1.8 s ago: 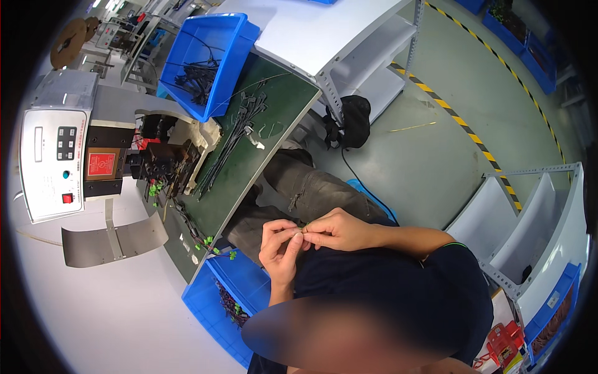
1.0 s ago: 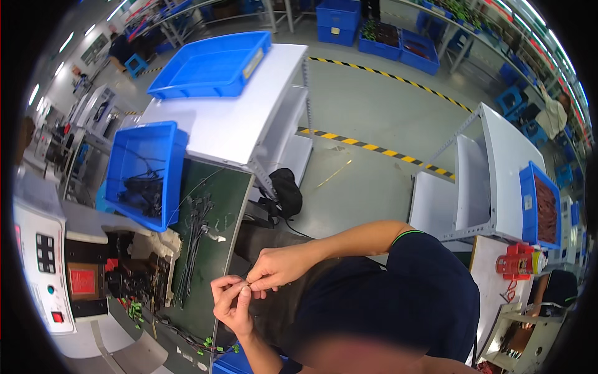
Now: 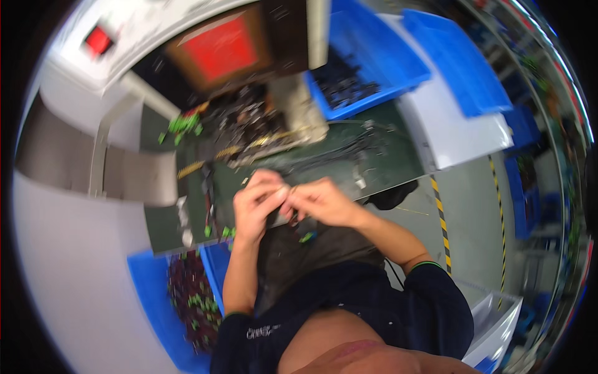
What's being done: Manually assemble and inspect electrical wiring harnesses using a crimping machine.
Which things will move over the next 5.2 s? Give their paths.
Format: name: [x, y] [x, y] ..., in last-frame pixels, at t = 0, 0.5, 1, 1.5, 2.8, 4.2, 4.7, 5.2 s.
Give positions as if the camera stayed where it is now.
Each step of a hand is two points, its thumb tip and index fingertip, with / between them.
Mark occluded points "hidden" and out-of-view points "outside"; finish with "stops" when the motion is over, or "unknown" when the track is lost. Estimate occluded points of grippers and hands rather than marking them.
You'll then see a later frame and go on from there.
red-black wire harness with green plugs: [297, 223] [300, 216] [301, 215] [291, 192] [296, 205] [471, 117] stops
shallow blue plastic tray: [455, 62] [455, 62] [455, 62] [455, 62] [455, 62] [455, 62] [455, 62] [448, 91]
left hand: [285, 193]/[285, 187] [284, 183]/[286, 175] [284, 181]/[286, 172] [264, 169]/[261, 159] [256, 173]/[251, 162] [260, 181]/[261, 172] stops
right hand: [291, 197]/[287, 209] [294, 182]/[291, 200] [292, 176]/[287, 191] [277, 140]/[267, 150] [291, 159]/[283, 174] [465, 130]/[471, 126] [457, 150]/[464, 143] [489, 127]/[492, 124]

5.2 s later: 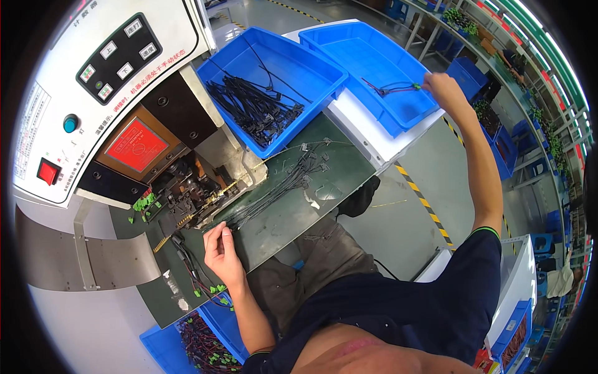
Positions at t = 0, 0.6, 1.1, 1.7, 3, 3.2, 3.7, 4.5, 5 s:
red-black wire harness with green plugs: hidden hidden hidden [195, 290] [249, 250] [260, 237] [264, 229] [270, 229] [270, 236]
shallow blue plastic tray: [371, 75] [395, 63] [362, 65] stops
left hand: [226, 231]/[224, 224] [233, 219]/[229, 212] [182, 256]/[172, 251] [192, 282]/[171, 268] [244, 245]/[244, 242] [249, 222]/[244, 221] [251, 220]/[249, 219] [236, 219]/[235, 212] [232, 219]/[229, 212]
right hand: [423, 91]/[425, 86] [398, 85]/[388, 74] [335, 149]/[327, 142] [260, 206]/[256, 205] [269, 196]/[260, 191] [264, 211]/[263, 214] [262, 223]/[258, 219] [262, 217]/[261, 213] [262, 213]/[260, 209]

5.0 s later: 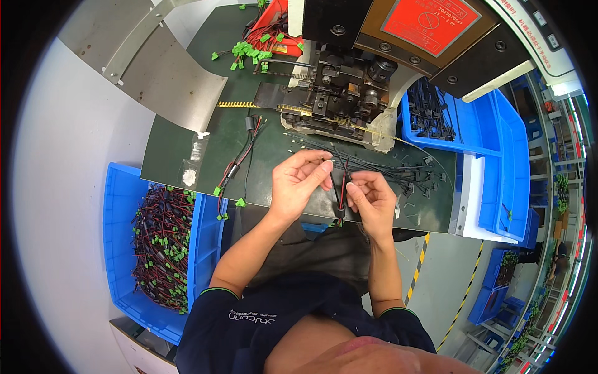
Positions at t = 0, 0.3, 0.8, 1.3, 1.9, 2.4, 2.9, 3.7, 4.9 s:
red-black wire harness with green plugs: [340, 211] [339, 209] [341, 212] [346, 214] [342, 224] [325, 224] [324, 226] [315, 226] [311, 228]
black lead wire with connector: [347, 173] [332, 184] [336, 181] [340, 199] [335, 211] [338, 221] [329, 222] [317, 219] [311, 219]
left hand: [327, 165]/[330, 156] [325, 162]/[327, 153] [327, 165]/[328, 156] [332, 180]/[334, 172] [328, 185]/[329, 182] [320, 185]/[322, 182] [320, 184]/[321, 181] [313, 185]/[315, 182] [304, 180]/[307, 178]
right hand: [351, 186]/[352, 180] [348, 186]/[349, 183] [348, 194]/[350, 192] [342, 186]/[344, 184] [331, 192]/[330, 191] [334, 189]/[333, 188] [329, 188]/[324, 190] [324, 188]/[320, 190] [315, 191]/[307, 196]

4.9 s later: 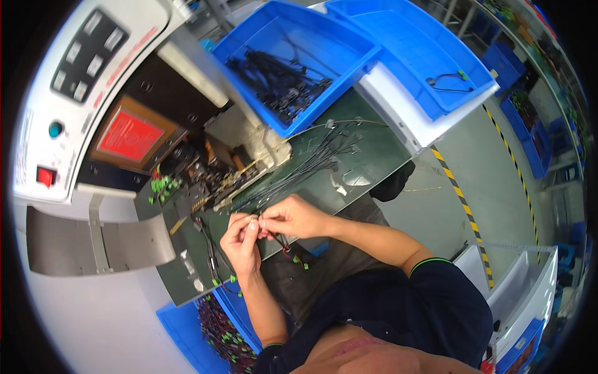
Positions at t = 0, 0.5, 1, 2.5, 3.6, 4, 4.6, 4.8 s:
red-black wire harness with green plugs: [288, 250] [286, 243] [289, 244] [286, 224] [273, 210] [320, 236] [399, 82] [413, 49]
red-black wire harness with green plugs: [211, 261] [211, 261] [211, 261] [211, 261] [211, 261] [210, 266] [208, 273] [202, 280]
black lead wire with connector: [282, 243] [288, 233] hidden [284, 224] [281, 225] [325, 252] [417, 94] [432, 59]
left hand: [254, 223]/[255, 219] [261, 215]/[259, 209] [261, 218]/[260, 213] [255, 209]/[255, 207] [255, 210]/[255, 209] [210, 231]/[198, 228] [191, 255]/[187, 248] [189, 273]/[186, 268]
right hand: [263, 224]/[265, 231] [267, 216]/[270, 225] [267, 218]/[271, 229] [257, 189]/[256, 196] [246, 169]/[242, 176] [362, 186]/[363, 197] [402, 71]/[400, 62] [318, 164]/[313, 157]

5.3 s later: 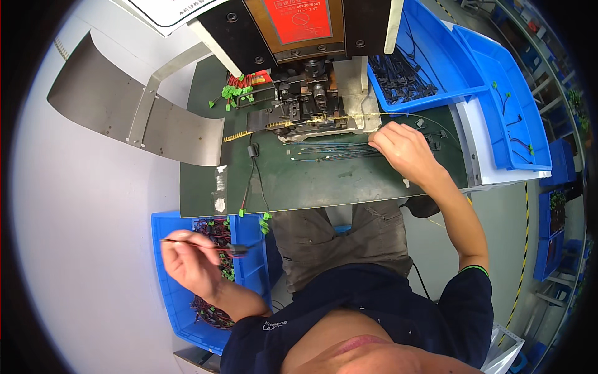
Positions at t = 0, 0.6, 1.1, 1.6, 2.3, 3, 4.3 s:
red-black wire harness with green plugs: [237, 251] [317, 198] [336, 201] [343, 202] [340, 200] [336, 207] [346, 208]
black lead wire with connector: hidden [336, 193] [340, 188] [361, 189] [336, 197] [333, 201] [343, 201]
left hand: [179, 241]/[188, 233] [296, 178]/[299, 170] [327, 190]/[327, 183] [320, 186]/[324, 180] [320, 188]/[321, 179] [322, 192]/[318, 191] [331, 190]/[333, 185]
right hand: [375, 146]/[380, 142] [367, 210]/[368, 205] [340, 199]/[338, 193] [344, 192]/[339, 190] [343, 197]/[344, 194] [336, 196]/[336, 194] [341, 193]/[336, 200]

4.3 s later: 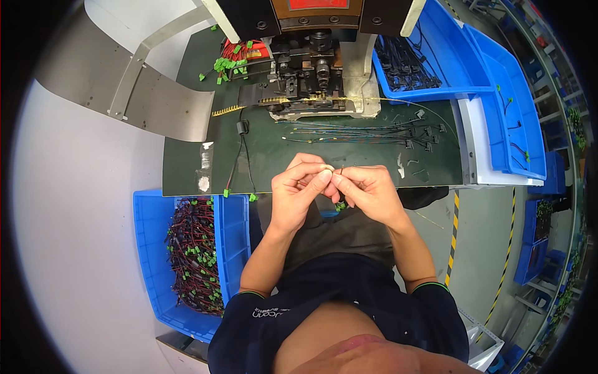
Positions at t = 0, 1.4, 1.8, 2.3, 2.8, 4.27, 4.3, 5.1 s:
red-black wire harness with green plugs: [340, 194] [337, 192] [330, 167] [329, 162] [330, 168] [521, 130] stops
red-black wire harness with green plugs: [242, 128] [242, 128] [241, 125] [247, 141] [254, 168] [317, 186] [318, 185] [311, 187]
black lead wire with connector: [338, 187] [341, 182] [333, 160] [330, 169] [330, 176] hidden hidden hidden
left hand: [326, 175]/[329, 169] [316, 168]/[321, 165] [259, 134]/[248, 121] [252, 141]/[248, 128] [255, 156]/[250, 140] [295, 158]/[292, 152] [295, 156]/[292, 149] [280, 153]/[284, 151]
right hand: [336, 179]/[331, 186] [339, 160]/[329, 168] [333, 113]/[322, 119] [331, 105]/[321, 109] [338, 116]/[327, 123] [367, 136]/[362, 129] [368, 135]/[363, 128] [383, 127]/[386, 123]

